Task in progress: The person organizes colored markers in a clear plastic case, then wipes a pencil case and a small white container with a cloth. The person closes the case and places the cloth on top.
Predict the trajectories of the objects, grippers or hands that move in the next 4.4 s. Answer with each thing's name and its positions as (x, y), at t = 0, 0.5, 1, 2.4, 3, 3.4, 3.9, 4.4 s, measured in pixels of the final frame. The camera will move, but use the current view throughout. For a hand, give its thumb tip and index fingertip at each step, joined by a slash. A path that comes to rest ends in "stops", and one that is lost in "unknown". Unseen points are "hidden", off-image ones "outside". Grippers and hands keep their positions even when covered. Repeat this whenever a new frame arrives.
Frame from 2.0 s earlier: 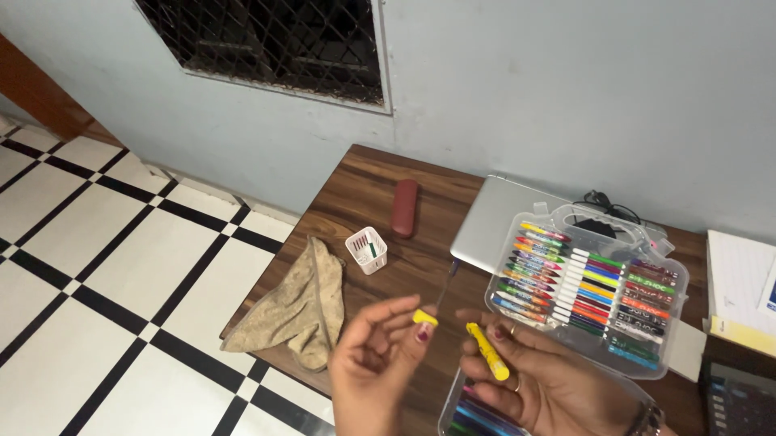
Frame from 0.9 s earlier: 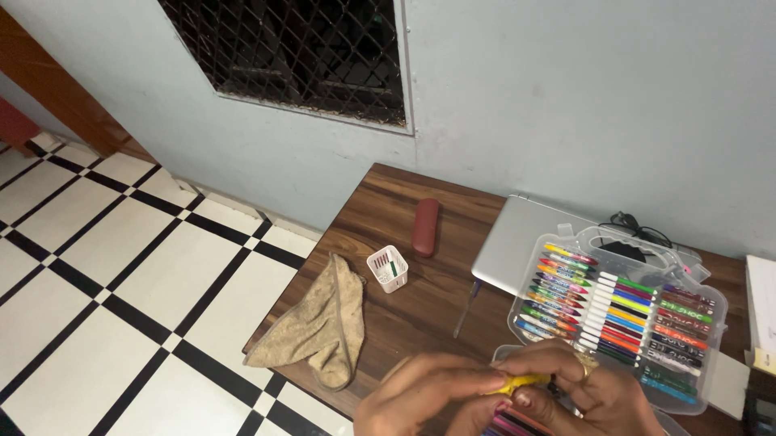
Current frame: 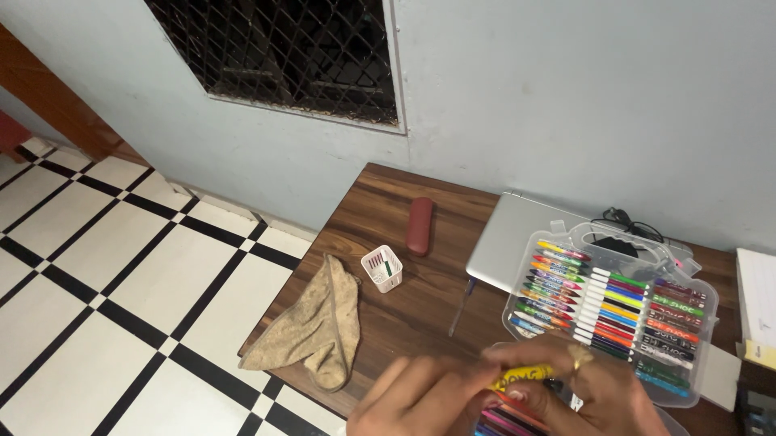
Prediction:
yellow crayon: (526, 374) (559, 395) outside (692, 431) (702, 427) (725, 428) (717, 429) (742, 430)
small yellow crayon tip piece: (512, 402) (521, 411) (656, 419) (731, 412) (742, 410) (698, 397) (734, 411) (760, 410)
left hand: (480, 394)/(486, 367) (515, 419)/(517, 394) (651, 421)/(638, 413) (729, 419)/(734, 386) (753, 422)/(747, 401) (700, 404)/(703, 386) (739, 420)/(718, 398) (765, 426)/(752, 396)
right hand: (515, 389)/(503, 356) (529, 409)/(530, 380) (642, 435)/(627, 410) (699, 433)/(672, 435) outside/(689, 408) (735, 433)/(710, 412) outside/(712, 415) outside/(724, 412)

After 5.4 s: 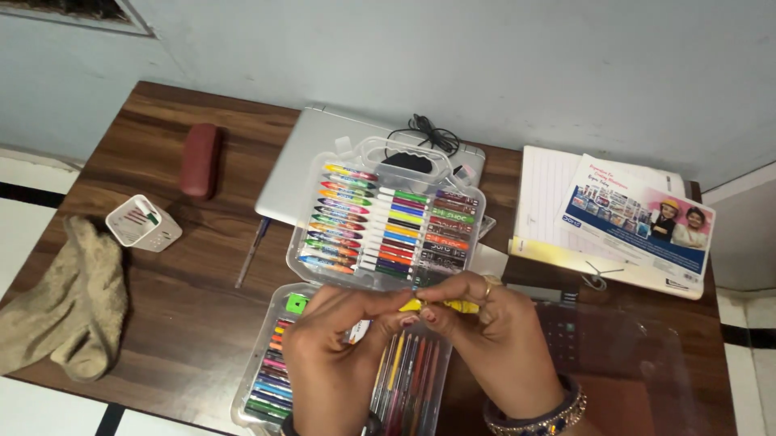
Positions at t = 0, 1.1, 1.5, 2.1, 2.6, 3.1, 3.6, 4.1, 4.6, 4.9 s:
yellow crayon: (451, 306) (470, 304) (459, 301) (443, 272) (439, 274) stops
small yellow crayon tip piece: (411, 305) (433, 294) hidden hidden hidden hidden hidden hidden hidden hidden
beige cloth: (73, 305) (73, 305) (73, 305) (73, 305) (73, 305) (73, 305) (73, 305) (73, 305) (101, 270) (140, 279)
clear plastic art case: (370, 288) (370, 288) (370, 288) (370, 288) (370, 288) (370, 288) (367, 291) (365, 287) (373, 267) (373, 267)
left hand: (404, 317)/(402, 292) (425, 300)/(425, 288) (432, 301)/(442, 281) (422, 267)/(428, 264) (419, 265)/(426, 264) (420, 266)/(419, 256) (300, 274)/(302, 263) (278, 295)/(271, 279) (140, 289)/(91, 258) (141, 261)/(115, 248)
right hand: (430, 314)/(425, 300) (447, 310)/(442, 296) (443, 305)/(439, 299) (456, 282)/(476, 267) (448, 281)/(464, 273) (445, 281)/(461, 276) (438, 280)/(464, 269) (434, 283)/(468, 258) (323, 300)/(353, 250) (198, 313)/(204, 266)

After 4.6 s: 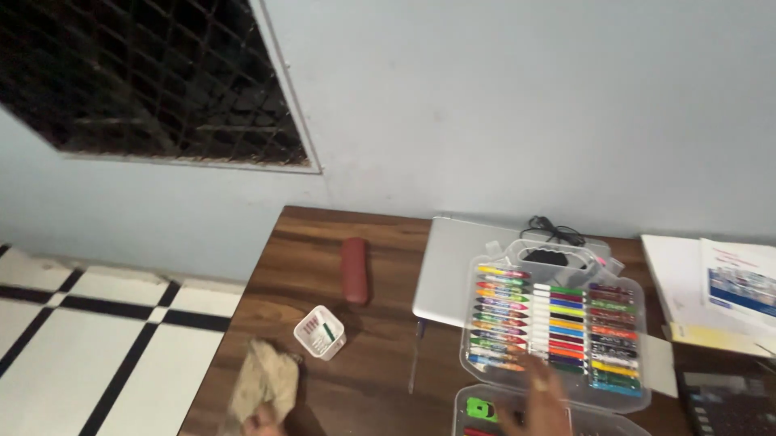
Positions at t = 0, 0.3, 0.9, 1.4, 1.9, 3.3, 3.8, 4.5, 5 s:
beige cloth: (263, 385) (307, 393) (408, 405) (477, 354) outside outside (752, 303) (391, 402) (365, 425)
printed DOMS booklet: (742, 279) (742, 279) (742, 279) (742, 279) (742, 279) outside (774, 345) (587, 434) outside
left hand: (298, 403)/(258, 374) (313, 373)/(280, 361) (397, 384)/(405, 361) (499, 393)/(478, 336) outside outside outside outside/(440, 386) outside
right hand: (498, 401)/(525, 346) (385, 426)/(384, 374) (407, 405)/(425, 382) outside outside outside outside outside/(669, 421) outside

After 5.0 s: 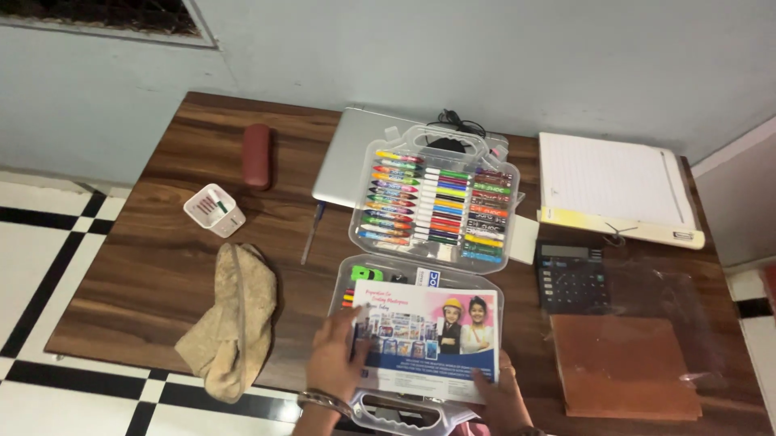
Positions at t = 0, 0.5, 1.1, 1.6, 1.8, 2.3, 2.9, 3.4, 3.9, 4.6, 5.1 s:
clear plastic sheet: (637, 325) (637, 325) (620, 322) (627, 303) (633, 297) (473, 336) (414, 335) (425, 339) (421, 334) stops
clear plastic sheet: hidden hidden hidden hidden hidden (621, 309) (621, 309) (621, 309) (627, 314) (642, 284) (419, 337)
left hand: (367, 343)/(359, 309) (359, 335)/(363, 301) (571, 330)/(550, 291) (571, 291)/(546, 272) (596, 288)/(588, 274) (401, 302)/(393, 292) (350, 316)/(340, 299) (386, 324)/(386, 291) (598, 359)/(591, 321) (558, 297)/(530, 273) (343, 321)/(325, 283)
right hand: (477, 365)/(487, 344) (458, 379)/(479, 333) (685, 325)/(745, 328) (718, 320)/(725, 311) (723, 308)/(731, 307) (581, 348)/(574, 328) (484, 369)/(495, 308) (583, 333)/(598, 319) (654, 354)/(717, 336) (738, 314)/outside (515, 376)/(525, 363)

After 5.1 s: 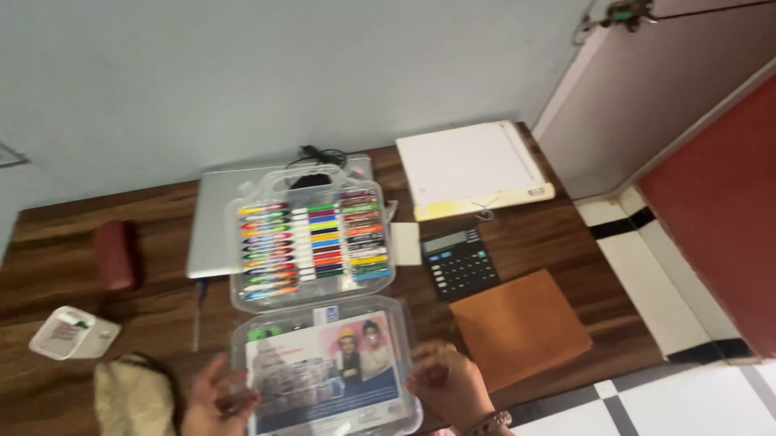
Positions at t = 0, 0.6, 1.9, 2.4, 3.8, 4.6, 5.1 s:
beige cloth: (133, 398) (133, 398) (133, 398) (133, 398) (133, 398) (282, 393) (279, 370)
clear plastic art case: (315, 303) (315, 303) (318, 307) (299, 404) (296, 390) (287, 397) (273, 400)
left hand: (249, 389)/(221, 357) (258, 401)/(255, 354) outside/(325, 353) outside/(287, 388) outside (326, 405)/(301, 364) (307, 352)/(271, 345)
right hand: (407, 384)/(413, 367) (390, 415)/(378, 347) (394, 267)/(401, 220) (422, 369)/(386, 349) (270, 434)/(241, 392) (314, 344)/(301, 320) (323, 380)/(309, 355)

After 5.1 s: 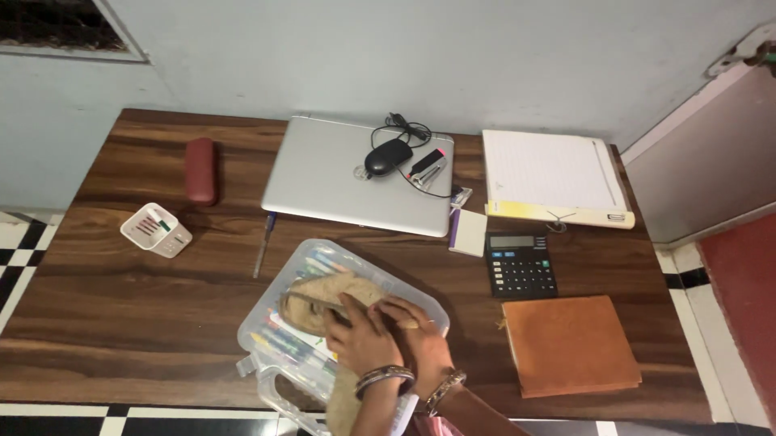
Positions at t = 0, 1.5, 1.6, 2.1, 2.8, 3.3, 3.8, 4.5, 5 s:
beige cloth: (336, 315) (358, 293) stops
clear plastic art case: (342, 337) (362, 310) (363, 309) (362, 306) (360, 302) (356, 298) (356, 293) (354, 298) (342, 297)
left hand: (372, 304)/(341, 288) (331, 320)/(258, 303) (316, 321)/(254, 323) (407, 391)/(390, 398) (404, 372)/(405, 371) (392, 353)/(402, 360) (392, 354)/(397, 362) (279, 361)/(275, 361) (280, 356)/(276, 356)
right hand: (391, 332)/(381, 306) (411, 342)/(466, 302) (390, 382)/(446, 303) (416, 365)/(428, 301) (415, 362)/(425, 289) (408, 356)/(417, 281) (409, 354)/(418, 284) (357, 362)/(352, 297) (296, 371)/(250, 291)

